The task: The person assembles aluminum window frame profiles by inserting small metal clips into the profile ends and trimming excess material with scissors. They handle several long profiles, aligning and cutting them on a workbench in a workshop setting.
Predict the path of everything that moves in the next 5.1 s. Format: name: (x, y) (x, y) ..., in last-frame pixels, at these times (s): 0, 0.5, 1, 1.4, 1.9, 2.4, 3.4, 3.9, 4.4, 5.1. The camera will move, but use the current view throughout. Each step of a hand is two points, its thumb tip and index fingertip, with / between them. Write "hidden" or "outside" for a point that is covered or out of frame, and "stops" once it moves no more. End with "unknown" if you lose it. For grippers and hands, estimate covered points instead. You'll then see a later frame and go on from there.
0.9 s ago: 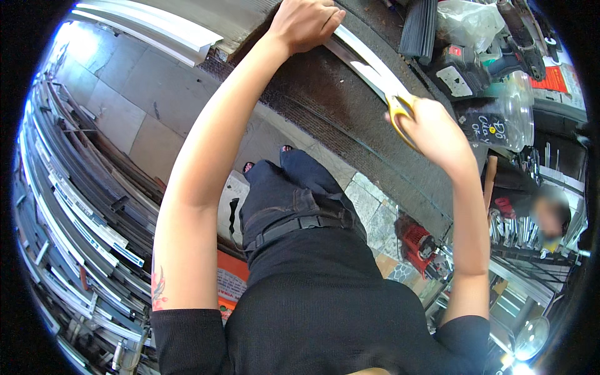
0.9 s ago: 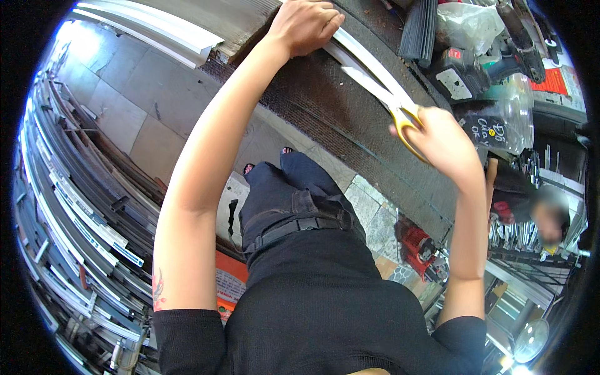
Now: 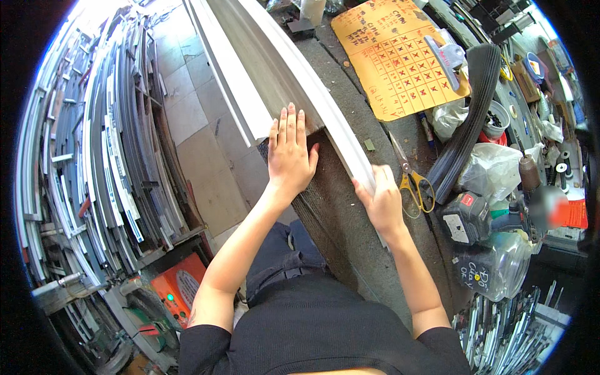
long white aluminum profile: (307, 82) (298, 57) (299, 49) (338, 69) (356, 95) (357, 99) (334, 74) (331, 72) (302, 47) (255, 5)
left hand: (316, 145)/(299, 112) (320, 145)/(302, 111) (323, 146)/(306, 111) (344, 125)/(314, 95) (332, 105)/(330, 98) (328, 106)/(325, 94) (327, 103)/(325, 98) (328, 102)/(325, 100) (331, 107)/(329, 97) (344, 128)/(336, 109)
right hand: (353, 180)/(369, 166) (323, 97)/(334, 96) (335, 78)/(338, 82) (343, 71)/(344, 75) (347, 65)/(343, 72) (347, 63)/(344, 72) (337, 64)/(337, 72) (347, 73)/(346, 80) (346, 75)/(347, 78) (344, 86)/(348, 92)

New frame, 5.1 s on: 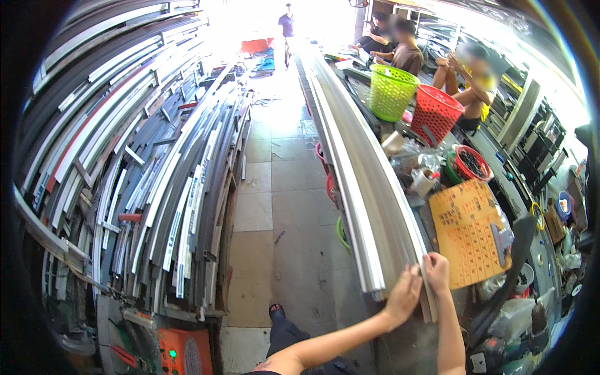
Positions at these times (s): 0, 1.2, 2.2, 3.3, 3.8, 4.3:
long white aluminum profile: (382, 164) (391, 158) (391, 158) (309, 45) stops
folded gray-brown mesh screen: (366, 169) (366, 169) (366, 169) (366, 169) (304, 39) (305, 39)
left hand: (419, 289)/(418, 274) (263, 136)/(259, 139) (273, 73)/(271, 77) (299, 37)/(300, 39) (305, 41)/(307, 42) (305, 39)/(303, 41)
right hand: (426, 255)/(426, 260) (310, 84)/(310, 82) (306, 48)/(309, 48) (307, 48)/(312, 48) (306, 45)/(309, 44) (305, 44)/(307, 43)

